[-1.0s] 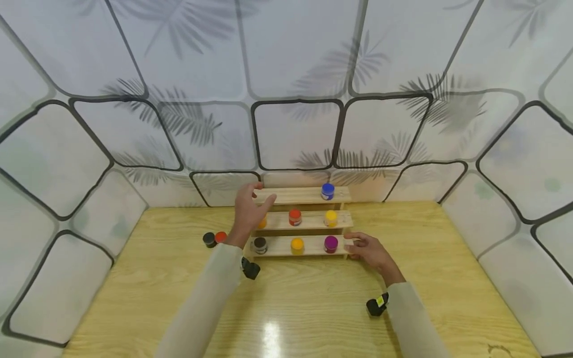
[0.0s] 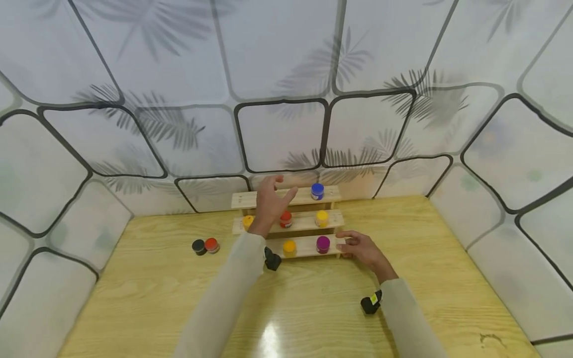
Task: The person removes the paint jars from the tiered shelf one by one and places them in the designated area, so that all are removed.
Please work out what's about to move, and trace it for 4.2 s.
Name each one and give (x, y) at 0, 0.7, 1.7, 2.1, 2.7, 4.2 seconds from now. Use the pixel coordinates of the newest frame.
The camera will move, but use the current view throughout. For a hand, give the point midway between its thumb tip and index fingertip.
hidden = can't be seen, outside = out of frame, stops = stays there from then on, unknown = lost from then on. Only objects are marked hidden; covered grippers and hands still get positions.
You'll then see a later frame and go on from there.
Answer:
blue paint jar: (317, 191) (317, 191) (317, 190) (317, 190) (317, 191) (297, 198)
left hand: (291, 183) (308, 187) (320, 185) (320, 187) (320, 188) (299, 198)

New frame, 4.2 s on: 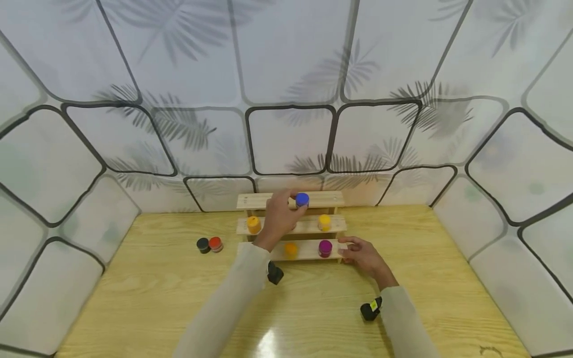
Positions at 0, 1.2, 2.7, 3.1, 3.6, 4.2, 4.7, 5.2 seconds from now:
blue paint jar: (302, 201) (258, 207) (210, 221) (200, 226) (190, 233) (186, 237) (188, 242) (190, 243)
left hand: (304, 201) (259, 208) (211, 223) (200, 227) (191, 232) (187, 238) (189, 243) (190, 245)

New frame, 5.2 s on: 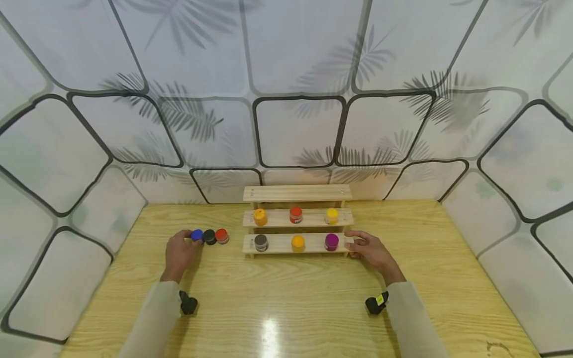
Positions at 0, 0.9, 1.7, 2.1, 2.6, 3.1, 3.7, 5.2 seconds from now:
left hand: (196, 237) (196, 237) (217, 222) (230, 220) (240, 220) (255, 218) (261, 217) (252, 220)

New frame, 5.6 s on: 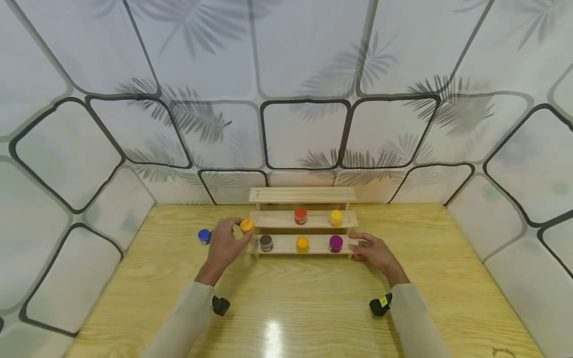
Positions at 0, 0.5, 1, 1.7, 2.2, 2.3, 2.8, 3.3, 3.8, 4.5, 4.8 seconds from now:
orange-yellow paint jar: (247, 227) (236, 233) (232, 240) (225, 246) stops
left hand: (249, 226) (239, 234) (234, 241) (226, 247) (225, 249) (225, 248) (225, 247) (223, 246) (223, 243) (240, 226) (245, 223)

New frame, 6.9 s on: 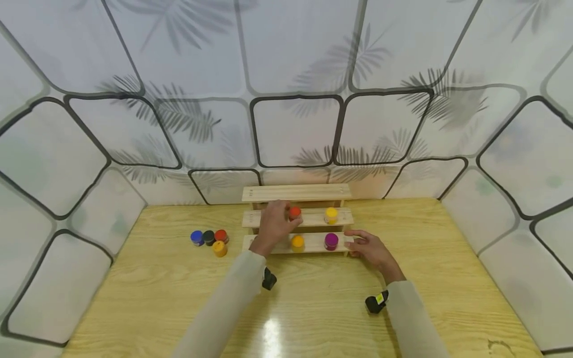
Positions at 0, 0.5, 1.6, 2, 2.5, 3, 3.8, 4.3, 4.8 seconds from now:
orange-red paint jar: (295, 214) (295, 213) (290, 212) (282, 215) (269, 217) (257, 214) (231, 222) (218, 232) (208, 240)
left hand: (297, 214) (297, 214) (292, 214) (285, 215) (272, 218) (259, 215) (235, 223) (220, 233) (210, 239)

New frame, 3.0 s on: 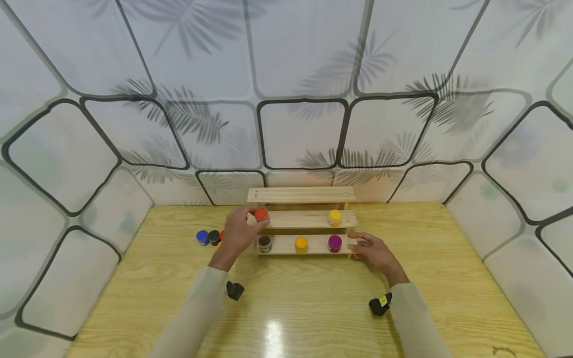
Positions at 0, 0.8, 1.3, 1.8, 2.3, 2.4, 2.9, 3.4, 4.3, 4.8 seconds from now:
orange-red paint jar: (261, 215) (236, 222) (223, 232) (213, 240) (207, 246) stops
left hand: (264, 216) (240, 223) (225, 233) (215, 239) (208, 247) (208, 248) (208, 252) (212, 251) (210, 250) (208, 244)

